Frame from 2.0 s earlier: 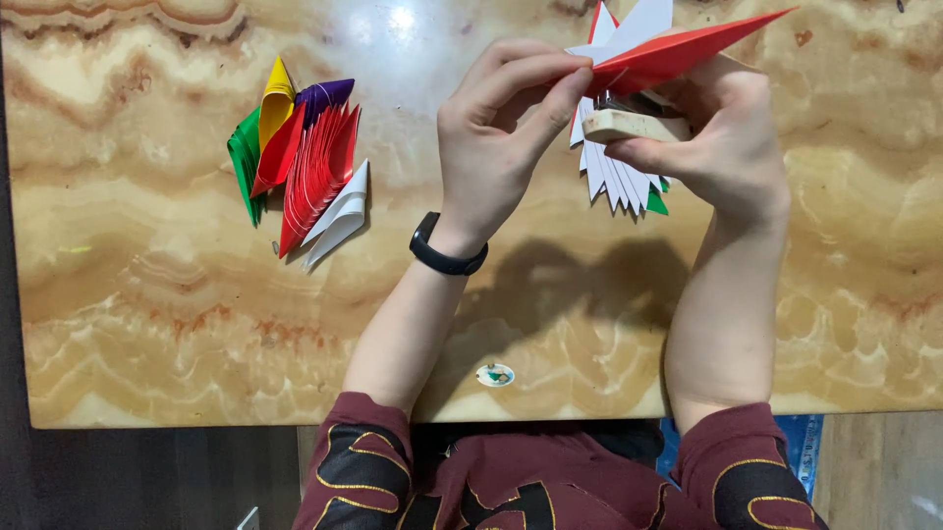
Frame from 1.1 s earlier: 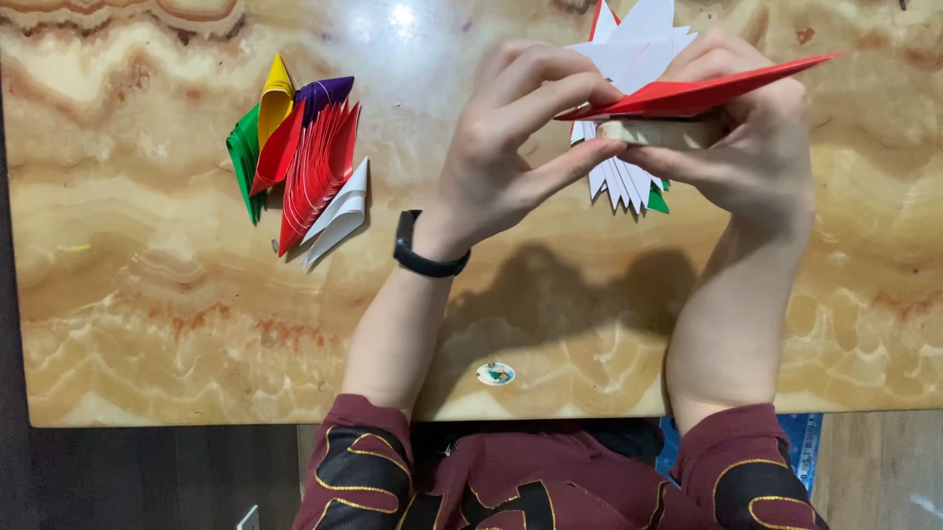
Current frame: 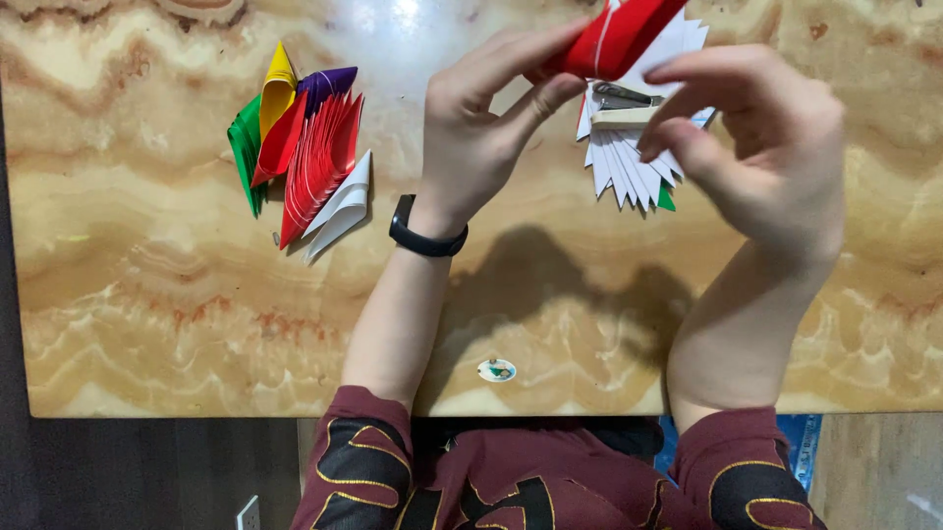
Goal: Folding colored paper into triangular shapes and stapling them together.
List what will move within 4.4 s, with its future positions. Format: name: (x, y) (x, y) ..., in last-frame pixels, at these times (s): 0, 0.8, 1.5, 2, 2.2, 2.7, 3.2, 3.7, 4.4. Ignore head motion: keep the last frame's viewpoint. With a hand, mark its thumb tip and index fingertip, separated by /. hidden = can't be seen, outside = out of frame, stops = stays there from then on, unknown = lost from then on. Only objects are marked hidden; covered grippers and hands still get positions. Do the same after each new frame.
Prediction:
red paper cone: (619, 37) (611, 40) (492, 116) (498, 116) (499, 129) (506, 145) (467, 131) hidden hidden
red paper cone: (280, 140) (280, 140) (280, 142) (435, 142) (457, 156) (486, 156) (453, 144) hidden hidden
left hand: (584, 90)/(584, 26) (564, 89)/(583, 37) (278, 172)/(260, 161) (410, 190)/(385, 155) (430, 199)/(407, 160) (464, 190)/(456, 159) (337, 203)/(324, 175) (353, 212)/(317, 172) (358, 197)/(337, 153)
right hand: (656, 132)/(656, 71) (574, 134)/(571, 146) (489, 162)/(484, 168) (468, 187)/(460, 190) (470, 199)/(459, 202) (476, 217)/(462, 218) (450, 178)/(445, 184) (352, 189)/(353, 197) (467, 131)/(452, 139)

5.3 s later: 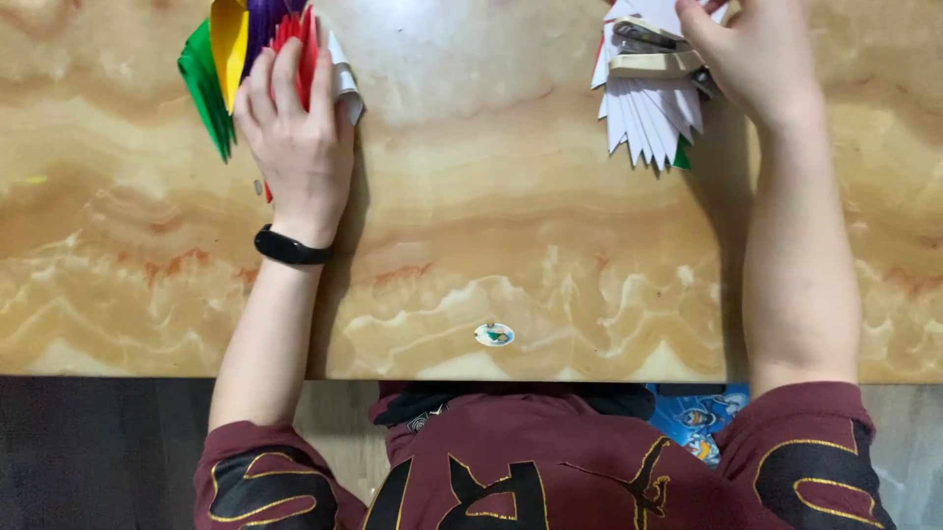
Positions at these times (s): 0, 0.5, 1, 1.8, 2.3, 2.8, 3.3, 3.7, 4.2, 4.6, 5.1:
red and white paper triangle: hidden hidden hidden (594, 95) (566, 38) (542, 54) (504, 61) (477, 92) (467, 92) (496, 68) (540, 142)
left hand: (335, 97)/(321, 45) (346, 85)/(328, 56) (456, 78)/(433, 11) (552, 117)/(562, 61) (549, 108)/(526, 103) (503, 53)/(485, 42) (485, 36)/(502, 9) (486, 26)/(492, 22) (459, 39)/(476, 31) (478, 37)/(476, 21) (497, 121)/(497, 115)
right hand: (686, 5)/outside outside unknown

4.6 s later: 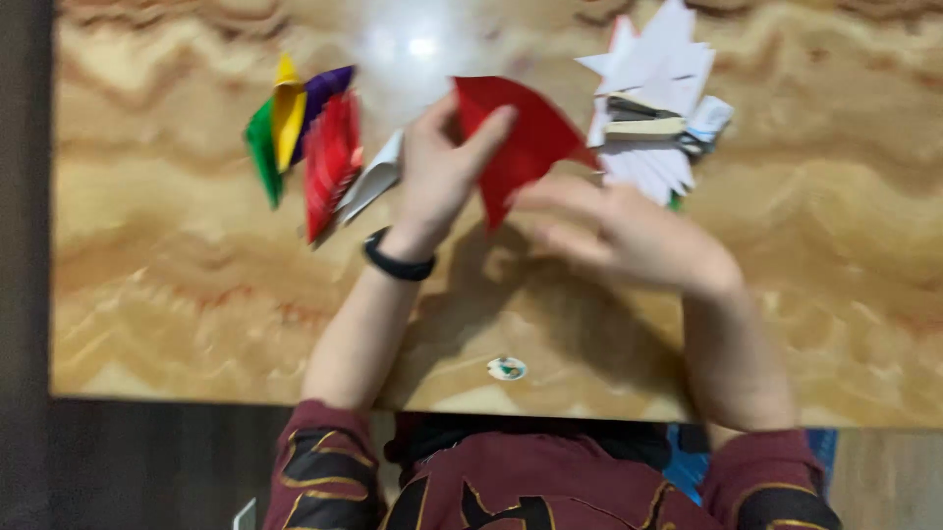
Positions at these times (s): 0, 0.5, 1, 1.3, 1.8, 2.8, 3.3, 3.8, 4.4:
red and white paper triangle: (516, 143) (554, 200) (531, 218) (523, 228) (527, 217) (576, 193) stops
left hand: (502, 120)/(500, 108) (517, 183)/(517, 179) (501, 257)/(496, 245) (503, 250)/(481, 253) (518, 250)/(512, 211) (596, 161)/(590, 151) (597, 166)/(586, 168) (595, 170)/(592, 170) (594, 175)/(590, 175)
right hand: (552, 229)/(527, 205) (573, 212)/(569, 203) (553, 234)/(552, 229) (547, 223)/(550, 214) (538, 215)/(550, 170) (606, 135)/(613, 126) (616, 141)/(622, 129) (624, 140)/(621, 129) (635, 133)/(635, 122)

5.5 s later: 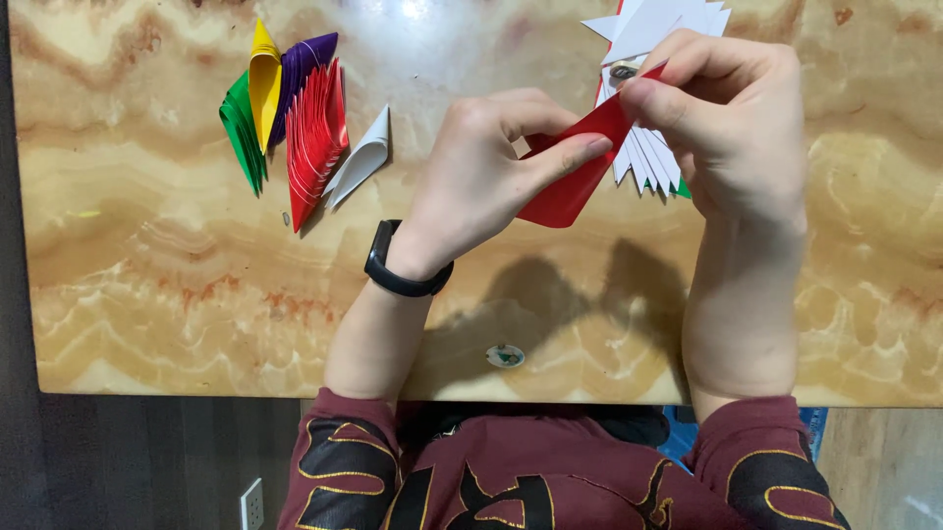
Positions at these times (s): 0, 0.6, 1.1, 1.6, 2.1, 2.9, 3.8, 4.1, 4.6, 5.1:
red and white paper triangle: (576, 169) (572, 148) (568, 163) (551, 187) (466, 92) (630, 94) (570, 147) (543, 195) (534, 223) (535, 228)
left hand: (593, 147)/(590, 143) (585, 132)/(583, 129) (591, 136)/(589, 112) (577, 107)/(580, 100) (404, 7)/outside (584, 132)/(593, 119) (533, 133)/(526, 125) (525, 235)/(531, 215) (518, 229)/(510, 228) (513, 228)/(506, 224)
right hand: (638, 95)/(653, 99) (720, 47)/(720, 34) (623, 105)/(631, 102) (589, 134)/(604, 140) (585, 129)/(587, 117) (681, 64)/(677, 40) (601, 150)/(603, 138) (537, 223)/(536, 221) (557, 227)/(553, 220) (556, 218)/(556, 211)

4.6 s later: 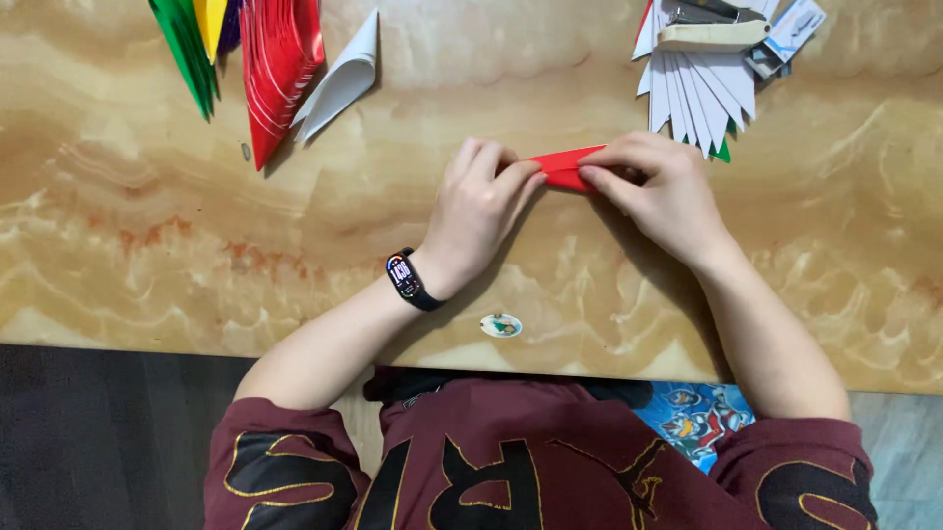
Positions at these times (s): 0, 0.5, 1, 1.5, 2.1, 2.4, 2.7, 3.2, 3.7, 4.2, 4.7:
red and white paper triangle: (566, 168) (566, 174) (563, 178) (562, 180) (570, 181) (582, 178) (560, 181) (559, 176) (561, 163) (593, 160) (622, 160)
left hand: (547, 175)/(537, 172) (542, 172)/(534, 167) (535, 173)/(531, 170) (534, 175)/(528, 174) (534, 182)/(526, 181) (542, 206)/(537, 176) (540, 255)/(538, 198) (529, 239)/(494, 176) (549, 221)/(546, 157) (573, 225)/(585, 159) (582, 218)/(585, 159)
right hand: (591, 173)/(587, 165) (590, 161)/(592, 153) (590, 166)/(594, 163) (577, 184)/(576, 163) (562, 240)/(556, 183) (557, 235)/(555, 173) (559, 237)/(554, 174) (560, 233)/(557, 169) (560, 221)/(557, 160) (578, 224)/(596, 165) (604, 230)/(639, 179)

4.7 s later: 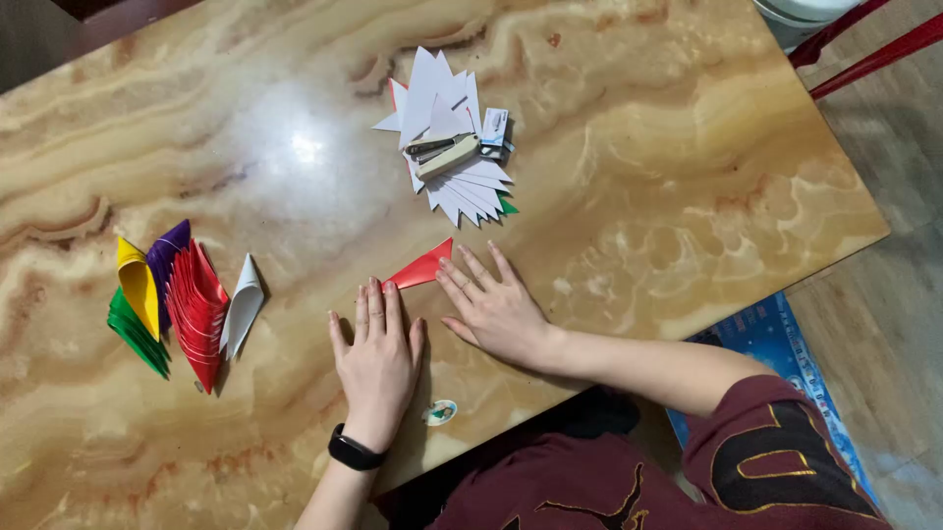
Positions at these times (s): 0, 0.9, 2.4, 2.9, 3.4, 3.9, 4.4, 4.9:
red and white paper triangle: (418, 268) (327, 241) (260, 288) (253, 267) (284, 281) (284, 293) (265, 284) (297, 238)
left hand: (420, 318)/(393, 282) (339, 250)/(309, 223) (218, 291)/(205, 275) (209, 282)/(224, 262) (244, 295)/(245, 271) (251, 291)/(248, 276) (216, 289)/(220, 279) (223, 318)/(204, 312)
right hand: (441, 317)/(437, 273) (352, 257)/(342, 260) (274, 261)/(266, 246) (266, 251)/(268, 273) (288, 249)/(276, 261) (266, 264)/(275, 285) (273, 267)/(256, 313) (324, 245)/(315, 243)

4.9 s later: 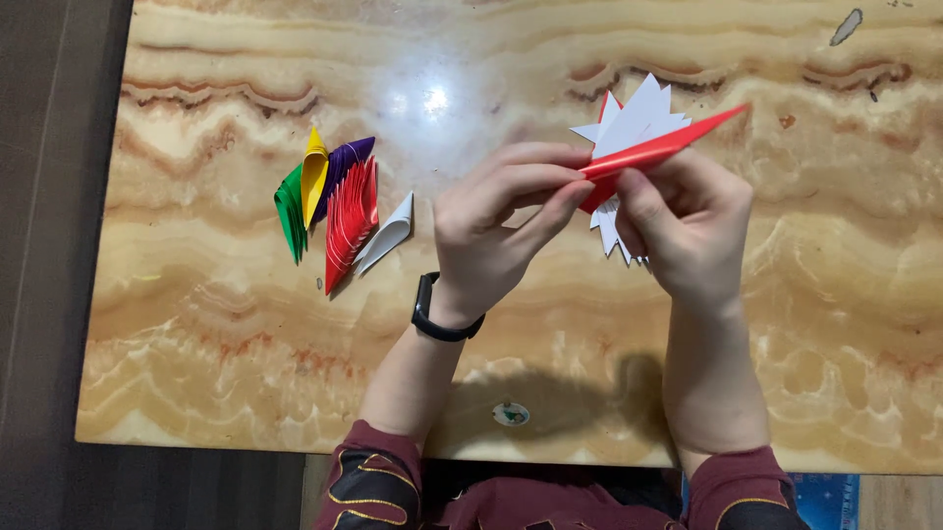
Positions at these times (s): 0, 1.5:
left hand: (583, 184)/(583, 171) (589, 183)/(590, 148)
right hand: (627, 177)/(615, 174) (636, 178)/(626, 208)

